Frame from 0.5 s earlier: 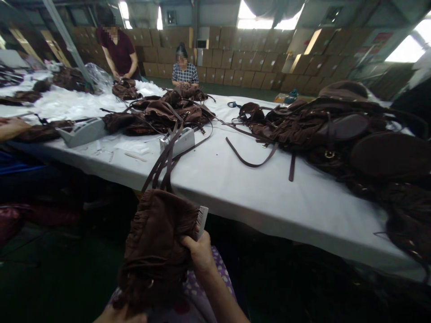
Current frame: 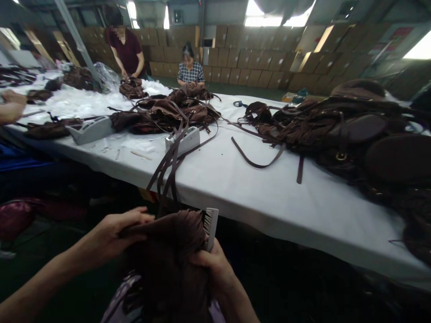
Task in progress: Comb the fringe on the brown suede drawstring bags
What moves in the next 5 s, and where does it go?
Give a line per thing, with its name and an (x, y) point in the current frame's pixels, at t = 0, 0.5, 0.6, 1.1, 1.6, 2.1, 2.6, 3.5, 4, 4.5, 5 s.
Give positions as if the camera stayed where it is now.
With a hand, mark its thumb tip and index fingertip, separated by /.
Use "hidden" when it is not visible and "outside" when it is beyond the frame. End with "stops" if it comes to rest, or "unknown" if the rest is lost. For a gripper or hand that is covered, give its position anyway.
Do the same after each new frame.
brown suede fringed drawstring bag: (170, 262) (168, 276) (172, 273) (174, 272) (173, 274) (168, 272) (172, 273) (172, 276) (163, 272) (160, 277) (162, 278)
white plastic comb: (210, 233) (231, 247) (233, 249) (196, 224) (190, 228) (190, 226) (191, 230) (182, 240) (179, 229) (174, 238) (185, 229)
left hand: (144, 232)/(148, 225) (155, 239)/(158, 235) (157, 239)/(158, 237) (163, 244)/(160, 248) (154, 253)/(153, 255) (147, 249)/(151, 244) (153, 254)/(153, 264) (152, 257)/(154, 261) (147, 244)/(153, 243) (135, 259)/(142, 252) (128, 273)/(142, 268)

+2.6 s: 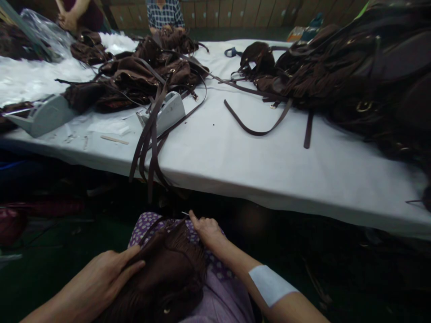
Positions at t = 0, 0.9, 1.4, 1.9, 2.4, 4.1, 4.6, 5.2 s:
brown suede fringed drawstring bag: (164, 274) (163, 277) (153, 275) (154, 275) (157, 274) hidden (139, 273) (124, 274)
white plastic comb: (188, 215) (177, 230) (169, 221) (170, 227) (180, 216) hidden (170, 215) (190, 214)
left hand: (137, 261)/(142, 267) (135, 264)/(142, 263) (128, 251)/(140, 243) (120, 264)/(131, 252) (115, 280)/(134, 268) unknown
right hand: (200, 227)/(191, 213) (188, 239)/(176, 226) (188, 233)/(176, 216) (190, 236)/(178, 220) (192, 231)/(182, 215) unknown

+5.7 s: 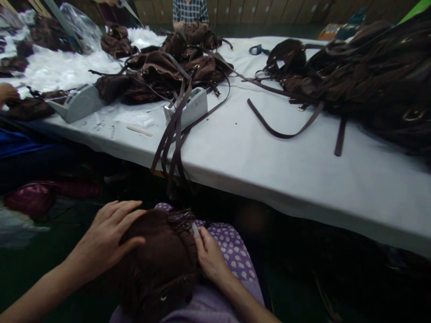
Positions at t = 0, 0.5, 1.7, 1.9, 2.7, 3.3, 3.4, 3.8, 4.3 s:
brown suede fringed drawstring bag: (156, 260) (156, 261) (154, 268) (144, 268) (135, 270) (133, 276) (133, 277) (140, 268) (134, 277)
white plastic comb: (197, 234) hidden (212, 227) (175, 243) (242, 209) (196, 217) (195, 216) (209, 211) (213, 221)
left hand: (145, 242)/(149, 215) (152, 264)/(163, 258) (154, 270)/(167, 261) (148, 277)/(164, 269) (135, 282)/(143, 267) (131, 272)/(135, 260) (132, 272)/(136, 261) (148, 275)/(152, 263) (135, 278)/(142, 267)

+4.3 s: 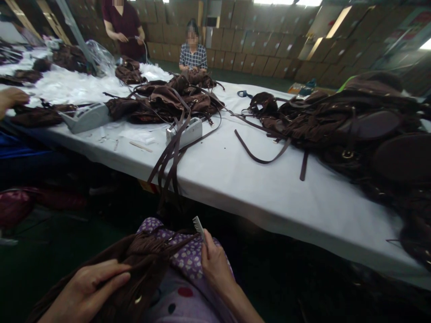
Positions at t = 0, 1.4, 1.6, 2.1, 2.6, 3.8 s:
brown suede fringed drawstring bag: (125, 278) (126, 279) (131, 274) (132, 284) (130, 280) (134, 276)
white plastic comb: (201, 231) (209, 229) (163, 263) (210, 226) hidden (182, 241)
left hand: (126, 279)/(132, 270) (131, 293)/(138, 280) (139, 293)/(150, 281) (131, 310)/(138, 295) (139, 292)/(143, 281) (146, 288)/(137, 297)
right hand: (204, 241)/(200, 228) (221, 242)/(214, 226) (180, 281)/(173, 251) (220, 248)/(215, 231) unknown

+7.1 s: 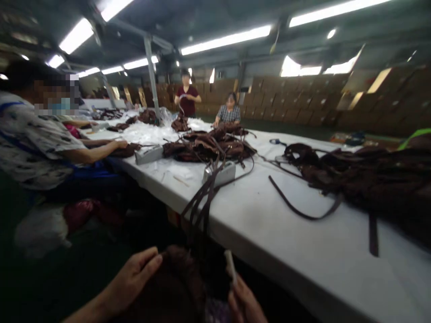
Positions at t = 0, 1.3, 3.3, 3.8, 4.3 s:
brown suede fringed drawstring bag: (172, 289) outside hidden hidden hidden
white plastic comb: hidden (181, 277) (209, 276) (234, 291) (245, 300)
left hand: (160, 264)/(154, 279) (180, 293)/(175, 302) unknown

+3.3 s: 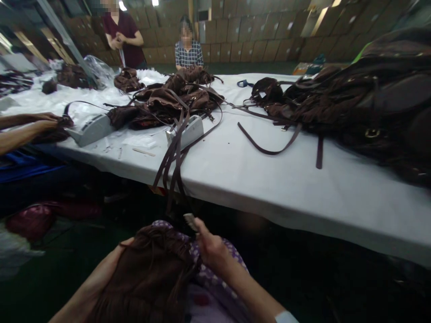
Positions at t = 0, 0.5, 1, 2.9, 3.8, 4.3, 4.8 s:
brown suede fringed drawstring bag: hidden hidden hidden (138, 258) (142, 249) (140, 247) (166, 268)
white plastic comb: (193, 223) (219, 223) (229, 225) (189, 229) (174, 247) (227, 254) (175, 228)
right hand: (204, 239)/(199, 220) (221, 234)/(218, 219) (229, 230)/(226, 223) (178, 235)/(187, 238) (160, 252)/(165, 256) (223, 247)/(216, 251) (187, 247)/(179, 227)

